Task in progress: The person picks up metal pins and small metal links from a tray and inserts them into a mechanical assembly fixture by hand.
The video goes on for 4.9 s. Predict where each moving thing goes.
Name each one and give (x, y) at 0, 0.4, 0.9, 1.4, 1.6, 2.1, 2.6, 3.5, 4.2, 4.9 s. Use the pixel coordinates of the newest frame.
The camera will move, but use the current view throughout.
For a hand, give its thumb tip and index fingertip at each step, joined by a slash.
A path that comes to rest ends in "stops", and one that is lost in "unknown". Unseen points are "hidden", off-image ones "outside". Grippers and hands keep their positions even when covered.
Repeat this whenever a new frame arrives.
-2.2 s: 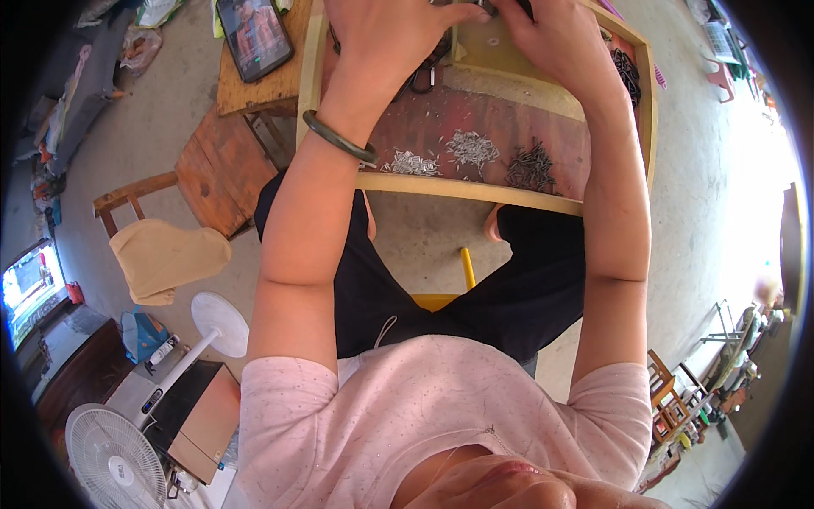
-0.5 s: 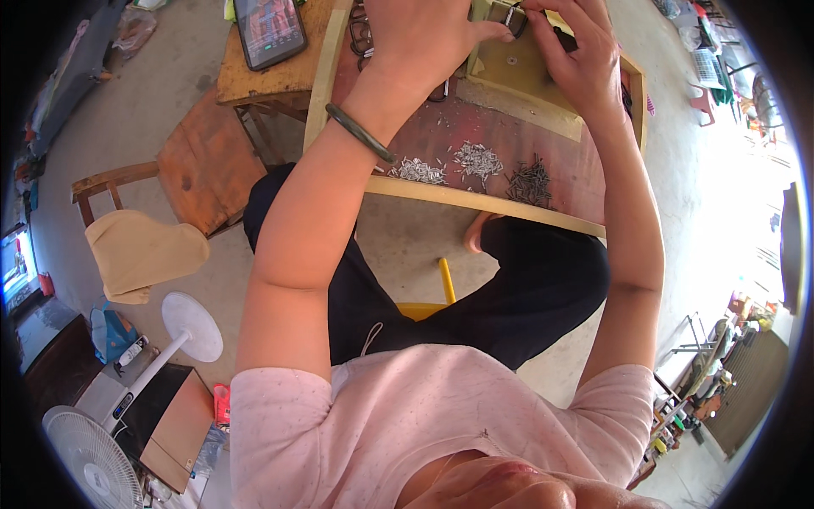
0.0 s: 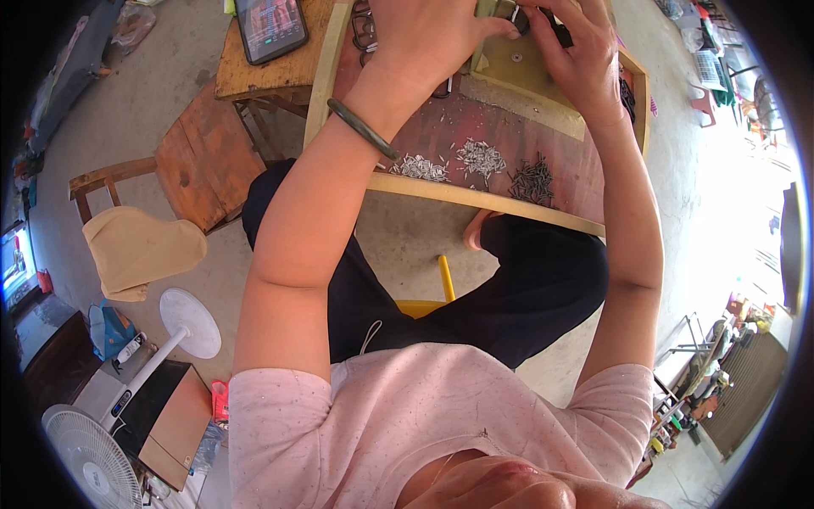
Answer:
left hand: (499, 17)/outside (500, 15)/outside (506, 16)/outside (502, 21)/outside (508, 15)/outside outside outside (518, 119)/(520, 108) (517, 121)/(516, 109) (539, 119)/(537, 111)
right hand: (539, 9)/outside (538, 10)/(532, 2) (538, 10)/outside outside outside (484, 21)/(478, 13) (394, 146)/(396, 134) (536, 116)/(529, 111) (544, 132)/(540, 130) (548, 109)/(541, 104)

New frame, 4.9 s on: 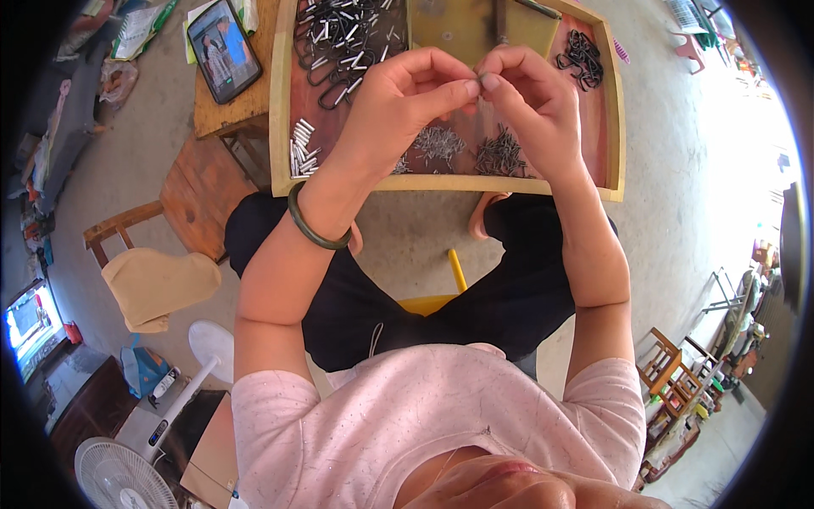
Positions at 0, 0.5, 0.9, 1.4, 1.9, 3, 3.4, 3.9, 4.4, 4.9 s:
small silver gate tube: (476, 81) (440, 64) (413, 61) (408, 57) (390, 67) (408, 110) (408, 111) (402, 87) (414, 96) (445, 104)
left hand: (474, 89)/(473, 82) (438, 67)/(437, 65) (414, 63)/(417, 65) (412, 59)/(413, 60) (397, 68)/(397, 65) (422, 122)/(407, 105) (419, 119)/(409, 105) (411, 92)/(404, 85) (423, 100)/(415, 89) (431, 110)/(431, 101)
right hand: (484, 77)/(479, 74) (505, 85)/(505, 82) (502, 88)/(504, 86) (439, 132)/(437, 128) (419, 132)/(421, 128) (445, 112)/(446, 104) (446, 113)/(443, 102) (446, 93)/(443, 77) (443, 91)/(439, 93) (451, 98)/(443, 102)

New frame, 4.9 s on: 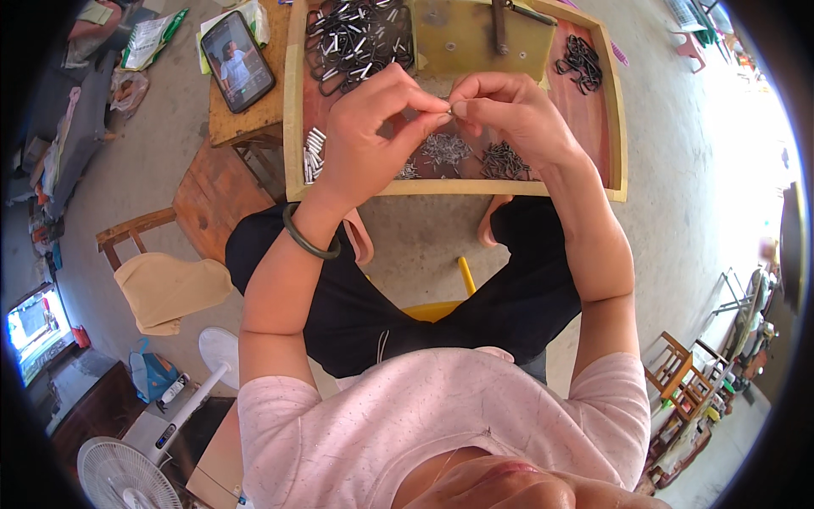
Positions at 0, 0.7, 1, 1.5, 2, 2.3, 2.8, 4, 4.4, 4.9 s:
small silver gate tube: (449, 111) (451, 107) (440, 90) (434, 33) (428, 7) stops
black carabiner clip: hidden hidden hidden hidden hidden hidden (570, 90) outside stops
left hand: (436, 117)/(436, 108) (434, 115)/(439, 106) (436, 100)/(439, 88) (431, 58)/(426, 34) (377, 23)/(380, 14) (369, 18)/(373, 15) (394, 23)/(398, 22) (437, 8)/(413, 12) (434, 15)/(408, 19) (436, 23)/(401, 49)
right hand: (455, 105)/(448, 109) (460, 109)/(456, 112) (470, 89)/(462, 71) (457, 29)/(447, 22) outside (550, 10)/(546, 9) (580, 88)/(577, 84) (456, 20)/outside stops

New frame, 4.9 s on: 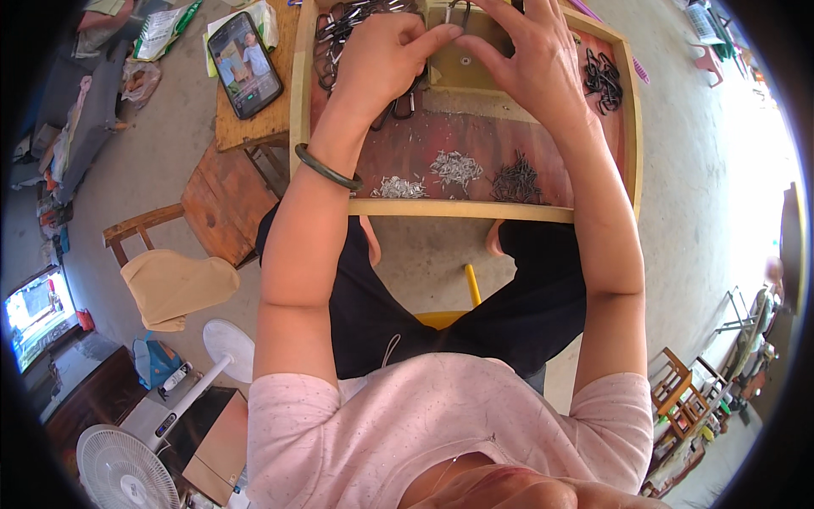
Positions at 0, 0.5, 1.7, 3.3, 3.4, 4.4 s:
black carabiner clip: (459, 11) (458, 14) (457, 32) (467, 30) (469, 30) (462, 22)
left hand: (453, 33)/(416, 59) (453, 19)/(409, 26) (447, 30)/outside (447, 28)/outside stops
right hand: (476, 38)/outside (468, 12)/outside (469, 13)/outside (511, 0)/outside (526, 2)/outside (405, 186)/(392, 172)

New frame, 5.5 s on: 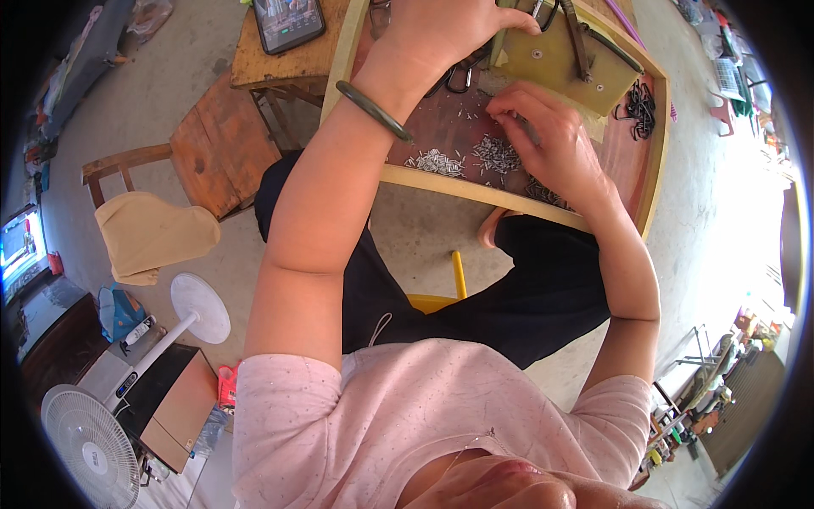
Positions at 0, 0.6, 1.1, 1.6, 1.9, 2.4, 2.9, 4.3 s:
right hand: (500, 119)/(496, 110) (492, 127)/(489, 117) (566, 29)/(568, 16) (556, 7)/outside (555, 7)/outside (553, 9)/outside (550, 3)/outside (548, 4)/outside

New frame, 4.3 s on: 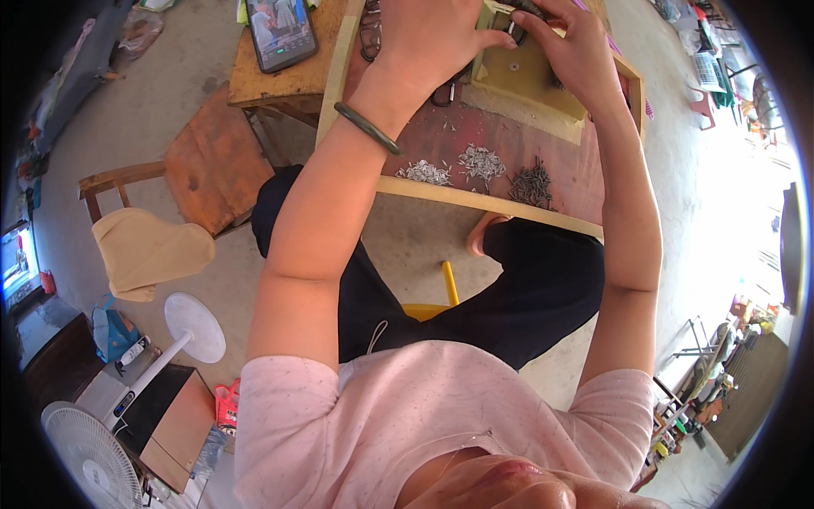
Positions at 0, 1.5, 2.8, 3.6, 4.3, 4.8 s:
left hand: (501, 31)/outside (162, 57)/(175, 47) outside (493, 122)/(508, 111) (512, 116)/(512, 104) (513, 121)/(514, 110)
right hand: (522, 18)/(522, 2) (315, 305)/(307, 298) (380, 141)/(372, 134) (544, 135)/(544, 123) (536, 162)/(538, 163) (529, 159)/(534, 155)

